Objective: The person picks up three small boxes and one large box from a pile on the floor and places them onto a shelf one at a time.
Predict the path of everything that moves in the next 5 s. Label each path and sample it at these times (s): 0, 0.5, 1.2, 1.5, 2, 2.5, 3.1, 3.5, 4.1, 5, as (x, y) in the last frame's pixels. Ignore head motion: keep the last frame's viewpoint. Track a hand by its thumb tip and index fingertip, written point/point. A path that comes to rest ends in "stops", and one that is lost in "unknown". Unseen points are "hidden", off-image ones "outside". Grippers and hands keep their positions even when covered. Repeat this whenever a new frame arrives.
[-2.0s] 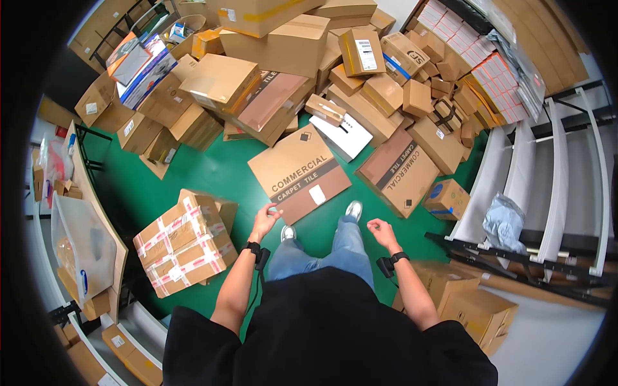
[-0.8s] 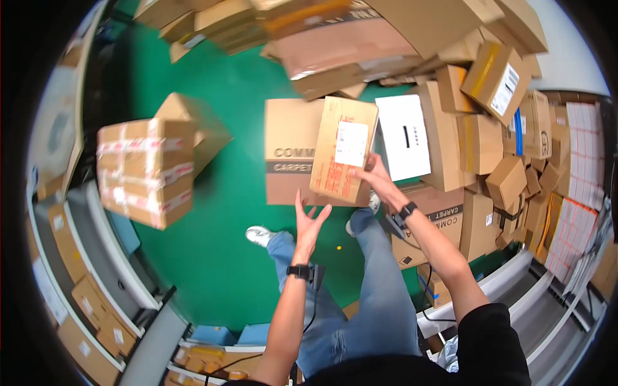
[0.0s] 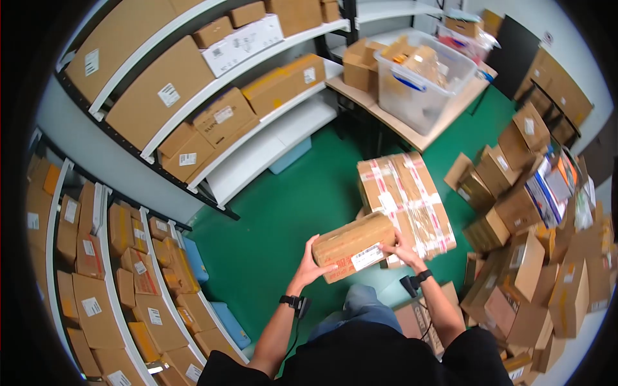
small cardboard box with red print and white label: (354, 246) (284, 142) (218, 94) (264, 73) (261, 76) stops
left hand: (338, 267)/(320, 236) (274, 164)/(252, 150) (211, 108)/(198, 110) (254, 86)/(240, 81) (248, 84)/(239, 76) (264, 112)/(262, 109) (279, 140)/(281, 137) (302, 178)/(307, 172) (340, 245)/(341, 236) (428, 353)/(434, 341)
right hand: (379, 248)/(384, 229) (306, 150)/(310, 136) (235, 92)/(241, 85) (279, 70)/(283, 65) (269, 74)/(272, 69) (287, 92)/(291, 90) (317, 154)/(323, 153) (331, 230)/(337, 232) (349, 354)/(350, 355) outside

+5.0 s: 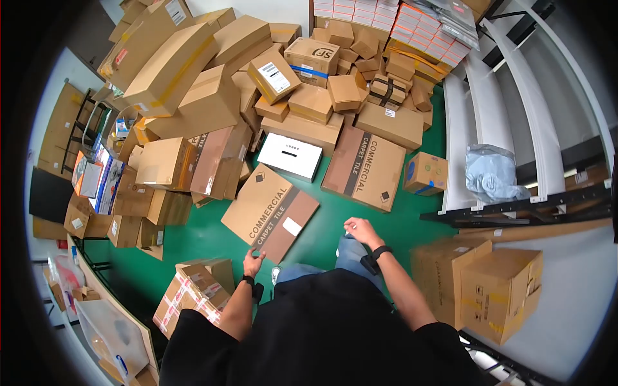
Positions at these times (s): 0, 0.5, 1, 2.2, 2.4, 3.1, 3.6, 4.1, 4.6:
plain brown cardboard box: (344, 93) (344, 93) (344, 93) (284, 301) (293, 360) outside outside outside outside
left hand: (266, 253)/(255, 248) (316, 172)/(302, 174) (338, 97)/(324, 100) (311, 320)/(299, 324) (318, 371)/(312, 371) outside outside outside outside
right hand: (345, 228)/(346, 225) (383, 167)/(384, 167) (357, 96)/(364, 91) (309, 285)/(289, 277) (300, 348)/(283, 342) outside outside outside outside

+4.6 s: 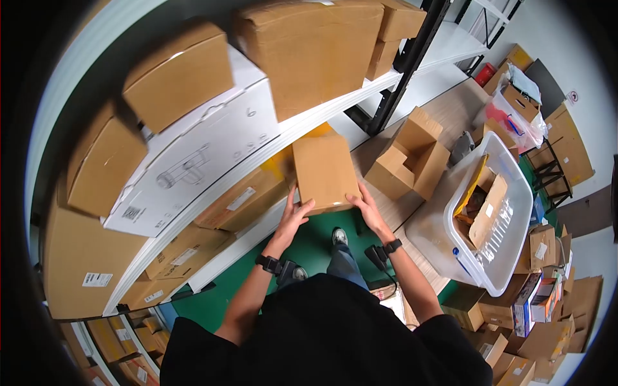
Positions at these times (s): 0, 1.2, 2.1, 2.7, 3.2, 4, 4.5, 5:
plain brown cardboard box: (325, 173) (351, 123) (352, 128) stops
left hand: (312, 201)/(296, 186) (341, 134)/(346, 108) (320, 173)/(323, 152) (294, 200)/(296, 184) (293, 203)/(294, 188) (292, 270)/(292, 263) (295, 316)/(293, 305) (341, 359)/(344, 349)
right hand: (348, 196)/(352, 177) (355, 137)/(363, 142) (345, 160)/(342, 164) (356, 254)/(354, 257) (360, 278)/(354, 278) (341, 315)/(344, 311) outside outside

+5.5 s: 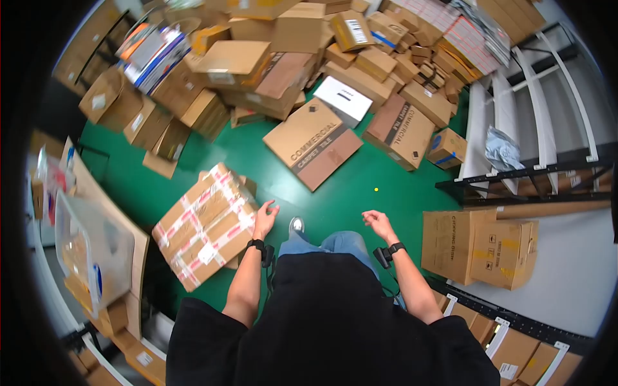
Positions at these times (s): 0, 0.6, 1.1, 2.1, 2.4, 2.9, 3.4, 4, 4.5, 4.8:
small cardboard box with clear tape: (406, 68) (406, 68) (406, 68) (406, 68) (413, 105) (389, 111) (395, 133) (353, 221) (268, 342) (210, 362)
left hand: (278, 208)/(273, 202) (343, 167)/(329, 164) (392, 115)/(378, 111) (414, 148)/(405, 154) (418, 118)/(403, 119) (394, 120)/(379, 126) (402, 149)/(390, 154) (371, 241)/(348, 251) (287, 349)/(277, 356) (229, 366)/(228, 375)
right hand: (364, 214)/(362, 214) (434, 165)/(431, 166) (442, 132)/(441, 133) (410, 78)/(417, 69) (424, 103)/(419, 100) (407, 106)/(396, 108) (411, 127)/(395, 128) (370, 200)/(347, 197) (253, 320)/(241, 311) (204, 338)/(195, 330)

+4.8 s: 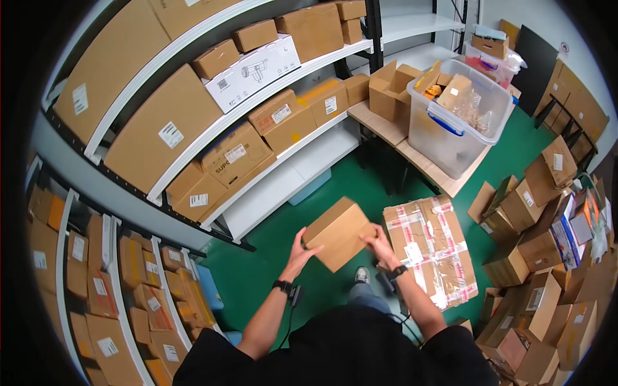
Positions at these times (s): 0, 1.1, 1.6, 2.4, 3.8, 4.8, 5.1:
small cardboard box with clear tape: (339, 234) (341, 78) (322, 82) (315, 88) (312, 93) stops
left hand: (322, 247)/(305, 228) (333, 77)/(321, 76) (314, 83)/(306, 82) (310, 89)/(301, 79) (346, 237)/(352, 228) outside outside
right hand: (361, 234)/(368, 224) (354, 82)/(367, 83) (329, 77)/(336, 75) (326, 90)/(334, 88) (373, 311)/(378, 311) outside outside

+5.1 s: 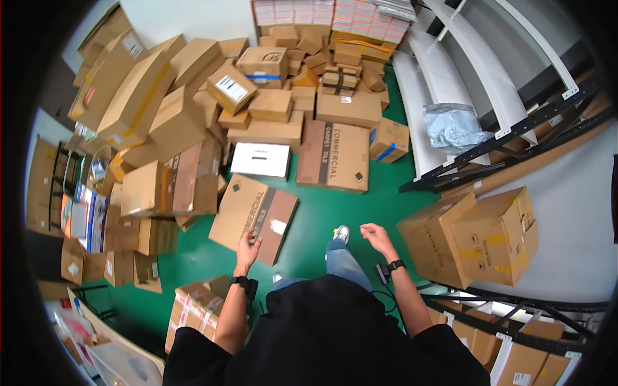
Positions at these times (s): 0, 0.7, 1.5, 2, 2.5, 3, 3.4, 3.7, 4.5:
cardboard box with crossed black tape: (341, 79) (341, 79) (338, 78) (340, 85) (299, 137) (309, 297) (285, 366) outside outside
left hand: (261, 239)/(253, 228) (310, 142)/(300, 137) (336, 84)/(322, 85) (335, 85)/(326, 84) (311, 141)/(291, 160) (348, 291)/(347, 319) (314, 363)/(320, 381) outside outside
right hand: (362, 227)/(360, 225) (373, 140)/(372, 142) (348, 76)/(352, 78) (352, 83)/(352, 82) (310, 117)/(302, 120) (292, 270)/(267, 278) (263, 354)/(247, 355) outside outside

